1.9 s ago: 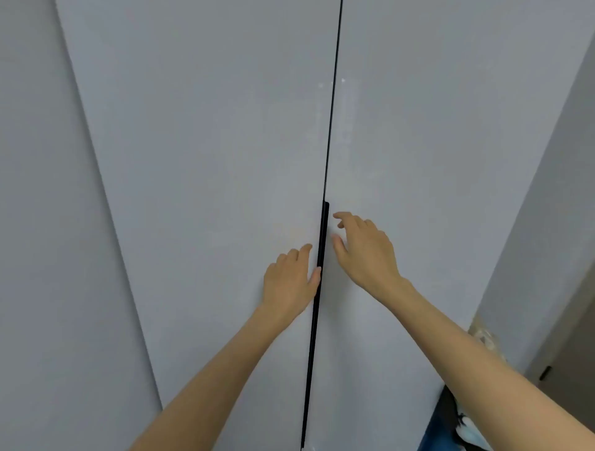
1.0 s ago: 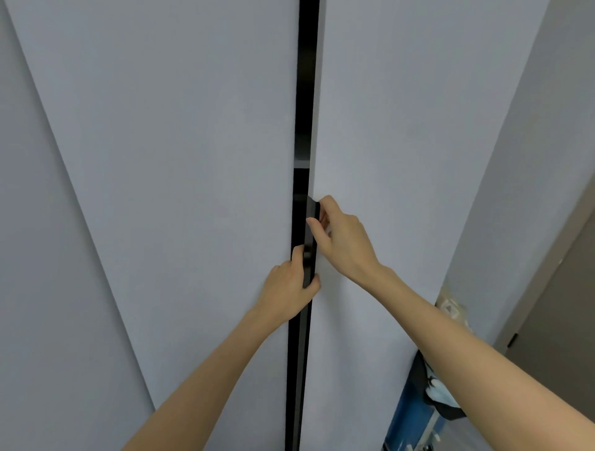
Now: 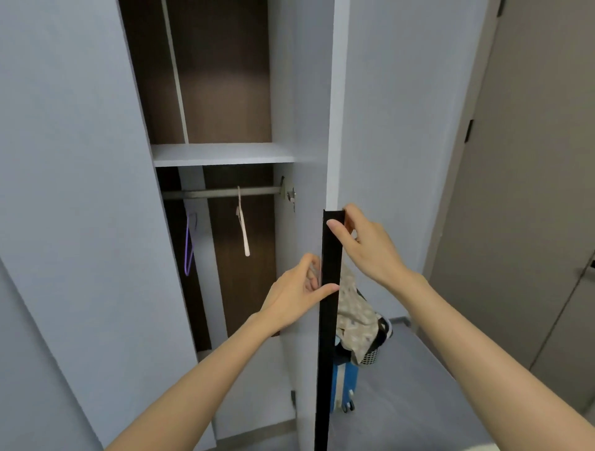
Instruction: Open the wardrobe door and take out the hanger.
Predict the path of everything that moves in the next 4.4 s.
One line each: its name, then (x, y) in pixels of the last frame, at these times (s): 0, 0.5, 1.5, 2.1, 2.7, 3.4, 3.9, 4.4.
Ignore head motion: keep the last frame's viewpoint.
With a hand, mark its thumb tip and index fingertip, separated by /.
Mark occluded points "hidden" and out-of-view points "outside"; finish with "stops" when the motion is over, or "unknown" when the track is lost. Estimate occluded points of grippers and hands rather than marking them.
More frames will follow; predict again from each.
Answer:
white wardrobe door with black handle: (314, 223) (322, 228) (300, 186) stops
plain white wardrobe door: (84, 223) (84, 223) (84, 223) (79, 177) (68, 204) outside outside outside
left hand: (339, 286)/(321, 269) (337, 273)/(332, 261) (152, 223)/(113, 192) (173, 215)/(136, 182) (132, 247)/(87, 207) outside outside outside
right hand: (330, 221)/(344, 230) (356, 225)/(365, 231) (147, 171)/(158, 151) (138, 155)/(143, 153) (82, 173)/(88, 162) outside outside outside

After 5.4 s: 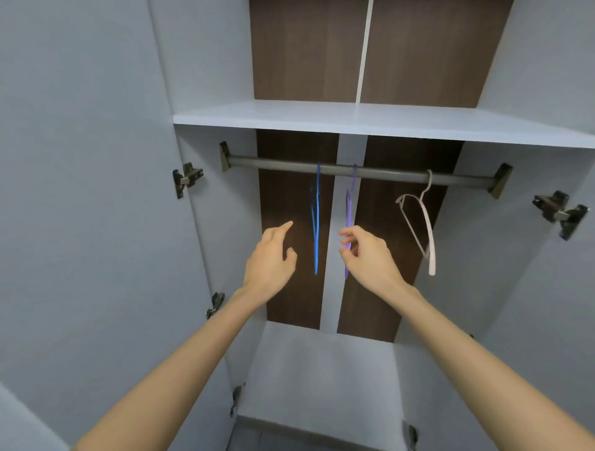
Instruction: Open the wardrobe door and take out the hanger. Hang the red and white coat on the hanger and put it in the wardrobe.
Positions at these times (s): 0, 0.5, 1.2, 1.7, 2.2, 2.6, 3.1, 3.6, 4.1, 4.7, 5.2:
blue wire hanger: (316, 223) (315, 221) (327, 214) (370, 339) outside outside hidden hidden hidden hidden hidden
left hand: (289, 245)/(288, 217) (295, 219)/(297, 198) (315, 208)/(317, 186) (349, 310)/(355, 317) outside outside unknown
right hand: (340, 247)/(339, 232) (316, 219)/(318, 209) (344, 207)/(336, 214) (413, 349)/(400, 356) outside outside unknown

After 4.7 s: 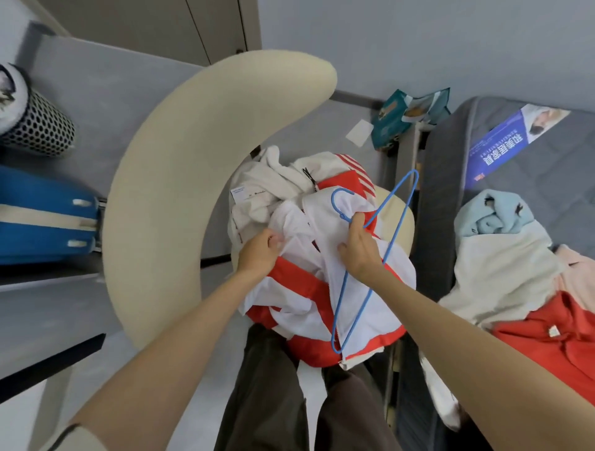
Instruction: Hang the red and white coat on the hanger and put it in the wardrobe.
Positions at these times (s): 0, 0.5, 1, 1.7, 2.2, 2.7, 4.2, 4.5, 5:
blue wire hanger: (369, 251) outside (578, 332) (424, 268) (422, 262) (401, 243) (344, 227) (348, 222) (357, 195)
red and white coat: (321, 274) (377, 271) (369, 277) (346, 274) (342, 276) (351, 280) (330, 266) (327, 263) (359, 249)
left hand: (273, 237)/(279, 237) (343, 261)/(347, 224) (373, 295)/(372, 267) (316, 256)/(302, 247) (290, 266)/(278, 251) (291, 209)/(286, 206) (322, 258)/(332, 243) (331, 250)/(327, 246) (357, 217)/(350, 213)
right hand: (347, 241)/(351, 219) (571, 257)/(579, 231) (564, 297)/(558, 319) (446, 233)/(439, 258) (440, 225)/(432, 248) (412, 212)/(412, 232) (395, 230)/(400, 217) (387, 230)/(404, 210) (471, 166)/(466, 182)

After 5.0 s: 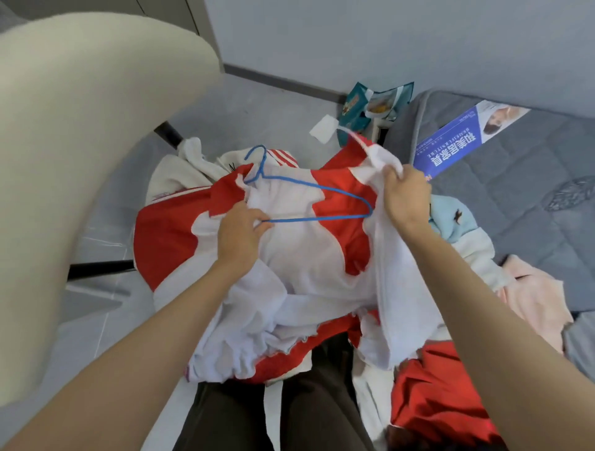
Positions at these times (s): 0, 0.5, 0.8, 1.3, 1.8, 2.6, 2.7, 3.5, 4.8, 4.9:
blue wire hanger: (274, 195) (256, 174) stops
red and white coat: (284, 256) (271, 265) (261, 270) (249, 269) (242, 273) (263, 284) (263, 291) (245, 282) (226, 313) (226, 313)
left hand: (269, 221)/(265, 215) (256, 257)/(257, 212) (216, 273)/(216, 262) (257, 280)/(245, 244) (285, 306)/(289, 289) (294, 273)/(300, 283) (286, 268)/(290, 279) (169, 331)/(158, 300) (177, 403)/(216, 390) (200, 404)/(227, 391)
right hand: (392, 166)/(388, 184) (311, 258)/(329, 232) (323, 259)/(319, 238) (301, 255)/(300, 232) (318, 248)/(313, 245) (308, 334)/(322, 314) (318, 319)/(324, 318) (248, 339)/(253, 314) (227, 319)/(224, 315) (228, 320)/(223, 319)

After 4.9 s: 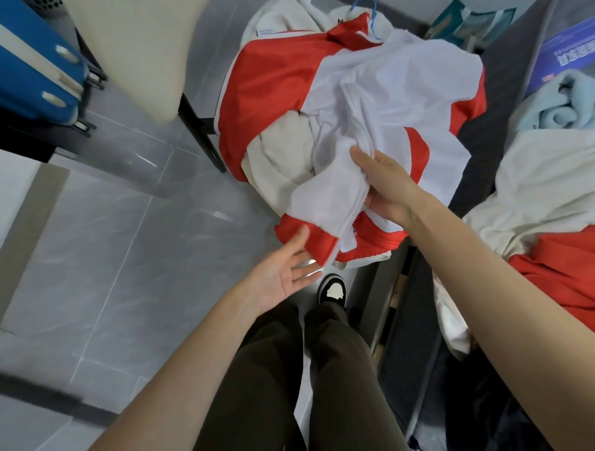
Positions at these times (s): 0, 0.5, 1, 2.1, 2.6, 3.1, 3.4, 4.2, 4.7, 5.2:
left hand: (311, 230)/(322, 243) (317, 212)/(326, 210) (326, 204)/(331, 215) (324, 211)/(321, 215) (322, 215)/(323, 221) (334, 218)/(325, 222) (333, 217)/(323, 220) (330, 224)/(325, 223) (328, 229)/(322, 230) (330, 233)/(324, 235)
right hand: (349, 149)/(337, 154) (367, 208)/(368, 217) (349, 207)/(353, 219) (334, 221)/(331, 234) (338, 242)/(345, 243) (335, 243)/(333, 240) (337, 243)/(335, 239) (335, 242)/(343, 247) (337, 235)/(349, 241) (331, 246)/(329, 250)

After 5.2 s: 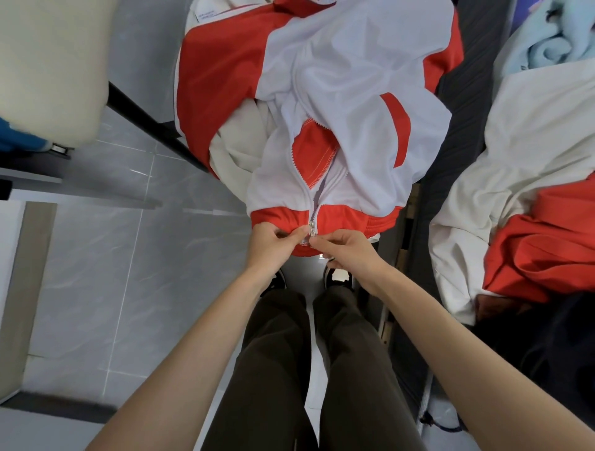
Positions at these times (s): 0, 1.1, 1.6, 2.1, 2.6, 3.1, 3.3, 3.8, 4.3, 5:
red and white coat: (314, 112) (311, 112) (307, 105) (313, 88) (329, 73) (333, 57) (333, 57) (320, 75) (316, 103) (328, 39)
left hand: (308, 224)/(303, 227) (316, 231)/(282, 238) (296, 196)/(280, 208) (329, 129)/(294, 138) (316, 118)/(310, 130) (331, 28)/(306, 39) outside/(325, 11) (288, 107)/(283, 121) (292, 119)/(286, 127) outside
right hand: (310, 238)/(310, 242) (319, 200)/(318, 206) (329, 127)/(327, 129) (346, 45)/(353, 48) outside outside outside outside (339, 0)/(328, 12) outside

